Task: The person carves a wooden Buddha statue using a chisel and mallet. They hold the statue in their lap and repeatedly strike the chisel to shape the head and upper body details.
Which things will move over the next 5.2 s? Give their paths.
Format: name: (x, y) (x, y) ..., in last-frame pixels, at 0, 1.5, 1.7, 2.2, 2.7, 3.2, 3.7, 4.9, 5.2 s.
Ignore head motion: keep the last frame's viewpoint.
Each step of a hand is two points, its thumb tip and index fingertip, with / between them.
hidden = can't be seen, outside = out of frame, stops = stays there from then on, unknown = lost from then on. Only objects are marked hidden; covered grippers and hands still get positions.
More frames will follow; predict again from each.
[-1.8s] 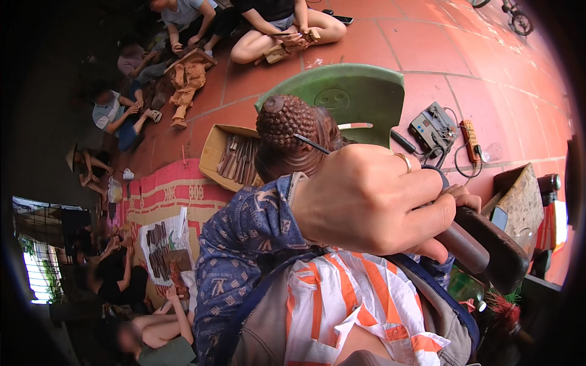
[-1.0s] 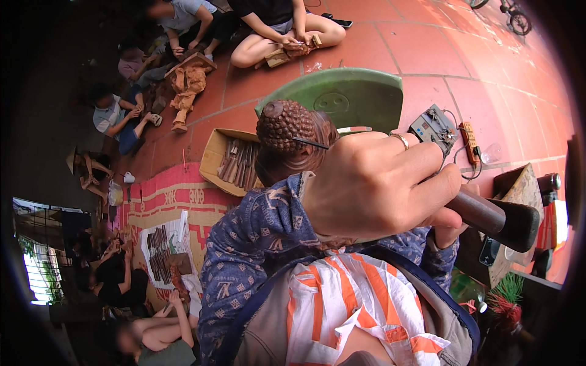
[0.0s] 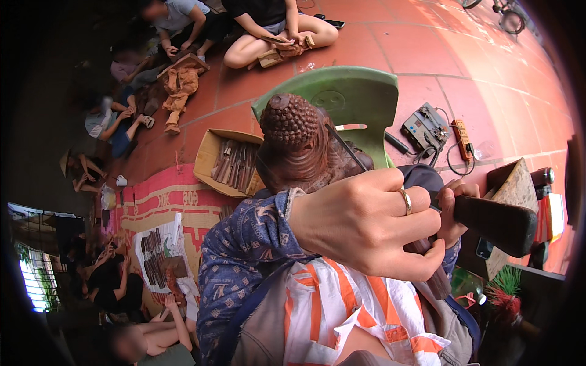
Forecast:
thin chisel with wooden handle: (421, 247) (364, 290) (401, 302) (464, 199) (458, 162) (466, 205) (471, 170) (462, 192) (472, 196)
dark flat wooden mallet: (483, 218) (451, 314) (475, 303) (490, 221) (471, 193) (501, 226) (482, 192) (482, 226) (489, 224)
left hand: (407, 240)/(432, 242) (355, 300)/(346, 251) (386, 286)/(378, 259) (437, 207)/(448, 174) (436, 175)/(431, 152) (435, 212)/(449, 178) (442, 183)/(442, 153) (440, 202)/(428, 171) (447, 210)/(442, 174)
right hand: (444, 188)/(452, 194) (485, 239)/(494, 257) (481, 234)/(491, 243) (442, 191)/(453, 182) (431, 183)/(436, 181) (438, 194)/(445, 180) (427, 187)/(448, 164) (434, 188)/(446, 187) (437, 191)/(438, 185)

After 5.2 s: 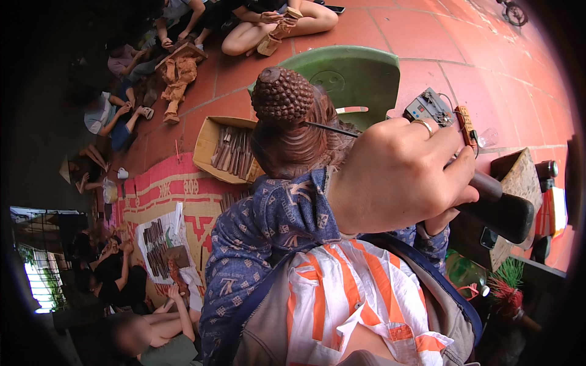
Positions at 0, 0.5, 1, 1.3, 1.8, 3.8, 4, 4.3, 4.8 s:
thin chisel with wooden handle: (480, 182) (461, 197) (463, 198) (451, 152) (466, 202) (443, 85) (440, 75) (440, 71) (483, 143)
dark flat wooden mallet: (494, 212) (493, 219) (495, 220) (473, 197) (485, 202) (468, 150) (460, 132) (453, 120) (484, 115)
left hand: (454, 196)/(449, 158) (437, 204)/(443, 162) (436, 206)/(432, 167) (442, 166)/(428, 136) (441, 212)/(445, 172) (435, 104)/(417, 85) (430, 93)/(411, 77) (432, 90)/(413, 74) (455, 157)/(450, 122)
right hand: (441, 176)/(442, 170) (435, 177)/(441, 179) (430, 176)/(441, 178) (433, 175)/(439, 175) (429, 177)/(435, 177) (432, 153)/(437, 156) (430, 142)/(433, 142) (424, 137)/(428, 135) (437, 149)/(442, 135)

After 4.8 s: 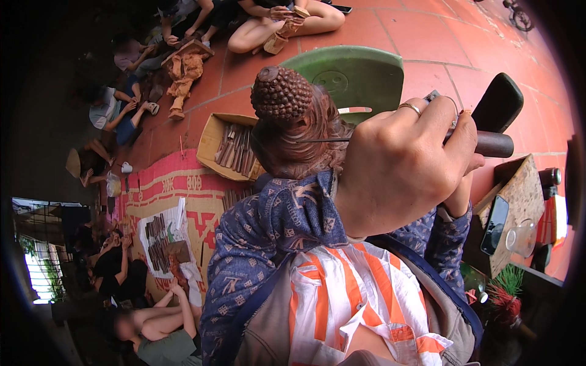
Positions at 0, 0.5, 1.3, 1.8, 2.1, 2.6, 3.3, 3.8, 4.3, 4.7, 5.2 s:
thin chisel with wooden handle: (483, 144) (468, 145) (449, 126) (472, 136) (495, 163) (484, 193) (460, 177) (463, 190) (462, 183) (469, 179) (477, 182)
dark flat wooden mallet: (487, 117) (475, 154) (455, 157) (470, 165) (515, 199) (518, 195) (497, 184) (489, 175) (497, 181) (504, 194) (512, 203)
left hand: (454, 158)/(450, 121) (446, 161)/(436, 134) (434, 138)/(422, 122) (446, 152)/(433, 127) (465, 180)/(459, 136) (449, 199)/(462, 154) (430, 178)/(447, 147) (432, 191)/(450, 158) (433, 190)/(446, 155) (437, 187)/(454, 148) (436, 187)/(446, 152)
right hand: (439, 151)/(445, 137) (428, 165)/(431, 151) (417, 166)/(423, 167) (430, 164)/(438, 157) (462, 175)/(483, 155) (459, 182)/(463, 167) (440, 176)/(447, 166) (428, 175)/(435, 163) (434, 178)/(436, 169) (441, 180)/(449, 165) (456, 185)/(464, 167)

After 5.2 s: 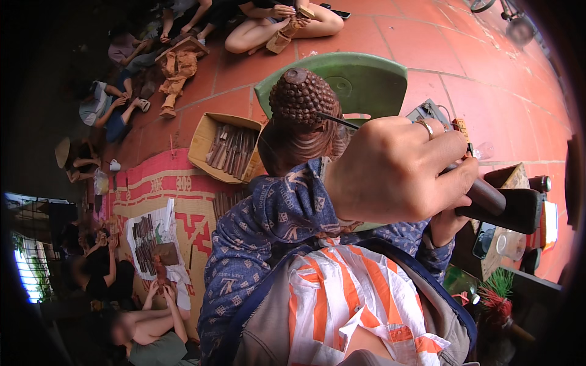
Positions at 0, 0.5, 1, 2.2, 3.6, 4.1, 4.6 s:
thin chisel with wooden handle: (481, 193) (491, 217) (475, 275) (491, 222) (490, 175) (509, 236) (521, 241)
dark flat wooden mallet: (505, 210) (522, 234) (517, 275) (517, 241) (489, 192) (544, 247) hidden
left hand: (444, 197)/(456, 166) (455, 226)/(473, 180) (444, 260)/(471, 228) (457, 220)/(468, 181) (462, 184)/(462, 156) (473, 252)/(495, 188) (487, 268)/(509, 192)
right hand: (453, 193)/(460, 176) (471, 198)/(479, 193) (493, 209)/(501, 213) (476, 206)/(481, 197) (445, 186)/(460, 168) (483, 192)/(502, 174) (514, 206)/(531, 188)

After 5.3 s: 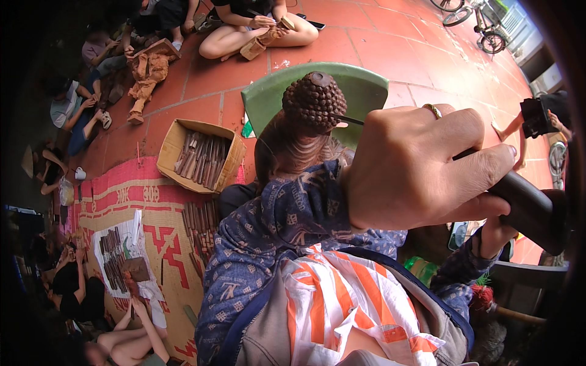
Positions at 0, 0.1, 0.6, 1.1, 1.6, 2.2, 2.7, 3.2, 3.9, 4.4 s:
thin chisel with wooden handle: (515, 190) (516, 198) (500, 166) (489, 151) (484, 134) (499, 141) (507, 146) (513, 147) (518, 141) (511, 90)
dark flat wooden mallet: (540, 221) (542, 218) (509, 190) (502, 182) (487, 166) (511, 172) (520, 175) (524, 179) (528, 180) (537, 150)
left hand: (486, 211)/(495, 154) (480, 210)/(493, 162) (475, 182)/(467, 149) (472, 167)/(456, 141) (470, 153)/(453, 127) (480, 161)/(466, 131) (493, 168)/(480, 122) (499, 173)/(489, 114) (508, 168)/(487, 116) (505, 121)/(485, 76)
right hand: (501, 198)/(512, 181) (499, 199)/(509, 181) (473, 180)/(483, 168) (466, 173)/(471, 172) (457, 169)/(463, 165) (475, 168)/(481, 164) (479, 172)/(489, 156) (485, 176)/(495, 157) (497, 167)/(503, 157) (501, 143)/(506, 142)

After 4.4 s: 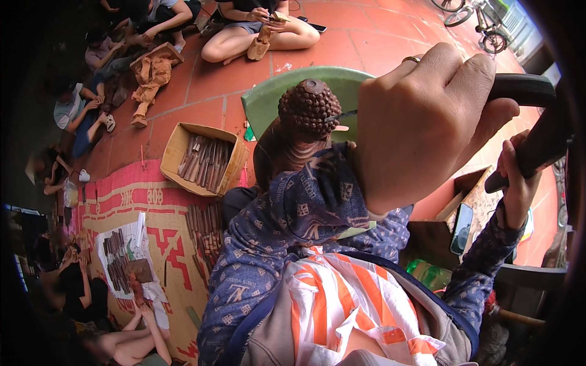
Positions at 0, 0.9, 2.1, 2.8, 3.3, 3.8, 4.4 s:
thin chisel with wooden handle: (509, 88) (481, 188) (454, 149) (464, 148) (480, 181) (483, 182) (495, 200)
dark flat wooden mallet: (538, 148) (506, 198) (442, 173) (450, 171) (495, 201) (497, 200) (523, 224)
left hand: (504, 119)/(482, 74) (452, 193)/(455, 167) (429, 156)/(426, 141) (437, 159)/(438, 138) (442, 189)/(458, 158) (447, 189)/(461, 159) (466, 214)/(479, 171)
right hand: (502, 143)/(507, 141) (458, 180)/(462, 172) (406, 174)/(413, 175) (416, 170)/(423, 171) (442, 190)/(456, 172) (441, 189)/(461, 169) (465, 202)/(477, 178)

